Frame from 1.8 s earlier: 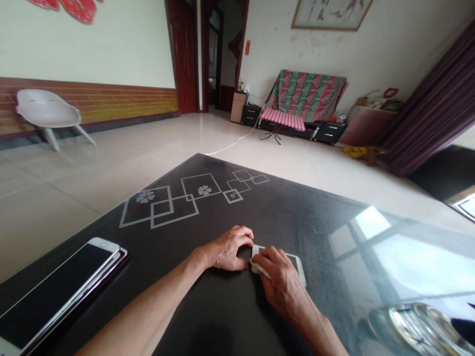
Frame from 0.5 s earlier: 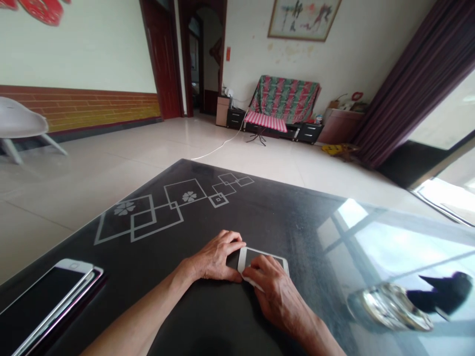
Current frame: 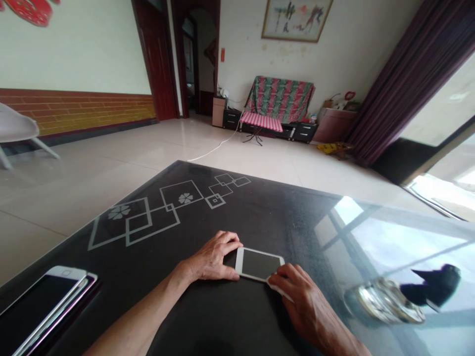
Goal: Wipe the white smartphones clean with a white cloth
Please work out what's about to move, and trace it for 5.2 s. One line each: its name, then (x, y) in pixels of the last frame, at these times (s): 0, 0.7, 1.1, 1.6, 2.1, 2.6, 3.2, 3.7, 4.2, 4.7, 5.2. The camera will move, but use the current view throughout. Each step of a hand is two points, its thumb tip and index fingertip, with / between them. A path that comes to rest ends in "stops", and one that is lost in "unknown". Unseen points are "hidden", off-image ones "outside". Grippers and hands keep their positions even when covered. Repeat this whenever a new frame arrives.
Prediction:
small white cloth: (277, 288) (286, 269) (289, 274) (288, 266) (292, 286) (293, 294) (282, 291) (291, 293) (291, 295) (284, 293) (261, 287)
right hand: (285, 289)/(268, 287) (292, 271)/(279, 269) (296, 276)/(283, 275) (293, 267)/(282, 267) (301, 290)/(285, 286) (305, 298)/(287, 293) (291, 292)/(281, 297) (300, 296)/(286, 297) (303, 299)/(287, 299) (294, 295)/(281, 299) (268, 285)/(258, 293)

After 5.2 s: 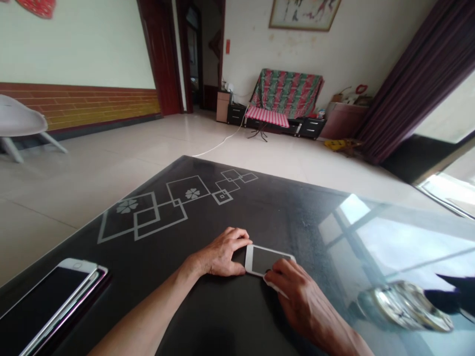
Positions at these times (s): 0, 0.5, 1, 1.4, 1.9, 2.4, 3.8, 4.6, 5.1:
small white cloth: (273, 286) (282, 288) (275, 286) (258, 282) (280, 287) (260, 282) (295, 262) (272, 259) (279, 258)
left hand: (242, 271)/(257, 246) (241, 270)/(256, 246) (240, 258)/(259, 245) (241, 258)/(258, 247) (241, 258)/(257, 247) (241, 258)/(258, 246) (246, 275)/(256, 248) (246, 277)/(254, 249) (248, 279)/(254, 249)
right hand: (280, 284)/(269, 292) (291, 289)/(277, 293) (283, 287)/(271, 292) (263, 282)/(254, 286) (287, 289)/(274, 293) (269, 284)/(258, 287) (299, 260)/(289, 265) (279, 261)/(268, 262) (285, 258)/(274, 261)

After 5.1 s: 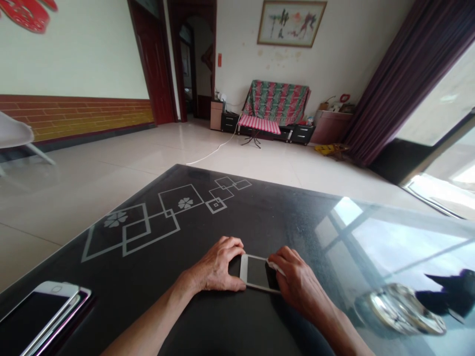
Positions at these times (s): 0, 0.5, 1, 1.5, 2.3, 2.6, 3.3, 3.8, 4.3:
small white cloth: (275, 267) (256, 265) (252, 263) (249, 267) (249, 282) (252, 283) (261, 285) (269, 287) (271, 285)
right hand: (280, 267)/(269, 271) (263, 267)/(251, 267) (257, 264)/(247, 264) (255, 270)/(244, 269) (256, 281)/(247, 287) (260, 285)/(250, 290) (267, 285)/(257, 290) (275, 287)/(261, 288) (278, 286)/(265, 286)

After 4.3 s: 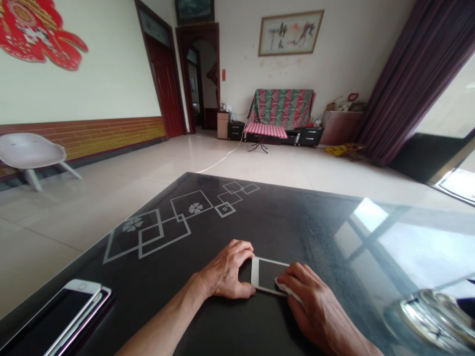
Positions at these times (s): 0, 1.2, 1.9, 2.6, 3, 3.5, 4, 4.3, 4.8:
small white cloth: (285, 289) (286, 287) (281, 285) (271, 298) (264, 273) (262, 278) (260, 275) (259, 277) (264, 291)
left hand: (252, 294)/(259, 264) (254, 287)/(256, 262) (250, 287)/(260, 258) (250, 292)/(261, 259) (247, 288)/(257, 260) (242, 275)/(256, 263) (241, 260)/(255, 262) stops
right hand: (292, 290)/(278, 291) (289, 287)/(277, 285) (290, 288)/(280, 287) (276, 296)/(266, 299) (269, 276)/(259, 272) (268, 279)/(257, 280) (265, 277)/(255, 279) (266, 278)/(255, 280) (270, 289)/(255, 290)

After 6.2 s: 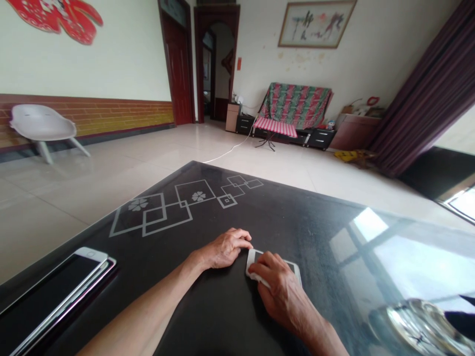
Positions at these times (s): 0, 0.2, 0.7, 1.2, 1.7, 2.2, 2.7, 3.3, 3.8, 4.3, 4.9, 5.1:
small white cloth: (258, 278) (255, 276) (256, 282) (278, 294) (283, 291) (266, 286) (289, 295) (313, 302) (301, 266) (303, 275) (303, 287) (299, 274)
left hand: (238, 248)/(255, 253) (238, 248)/(254, 252) (237, 247)/(253, 251) (239, 249)/(254, 253) (249, 281)/(254, 252) (250, 273)/(260, 247) stops
right hand: (262, 281)/(249, 279) (259, 279)/(248, 278) (261, 282)/(246, 283) (288, 294)/(269, 294) (288, 292)/(272, 287) (271, 286)/(260, 286) (296, 299)/(282, 299) (319, 301)/(305, 299) (305, 267)/(296, 271) (307, 278)/(298, 281) (310, 294)/(303, 299) (306, 274)/(300, 281)

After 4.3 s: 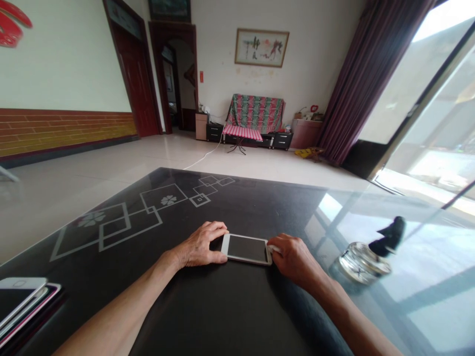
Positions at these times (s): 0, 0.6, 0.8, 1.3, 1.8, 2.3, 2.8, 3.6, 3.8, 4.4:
white smartphone: (246, 249) (246, 250) (246, 250) (246, 250) (247, 252) (234, 268) stops
small white cloth: (273, 249) (274, 259) (271, 249) (273, 262) (273, 247) (260, 269) (252, 241) (244, 255) (245, 276) (250, 295)
left hand: (225, 259)/(233, 236) (224, 260)/(234, 235) (224, 260)/(233, 236) (224, 259)/(233, 235) (222, 260)/(234, 235) (218, 250)/(232, 231) (226, 309)/(227, 236) (225, 303)/(225, 234) (225, 304)/(225, 233) (225, 310)/(225, 233)
right hand: (277, 250)/(271, 256) (280, 262)/(275, 269) (276, 247)/(271, 255) (281, 264)/(271, 269) (275, 246)/(267, 251) (264, 267)/(252, 271) (252, 239)/(244, 233) (248, 255)/(239, 258) (249, 278)/(239, 282) (255, 293)/(241, 299)

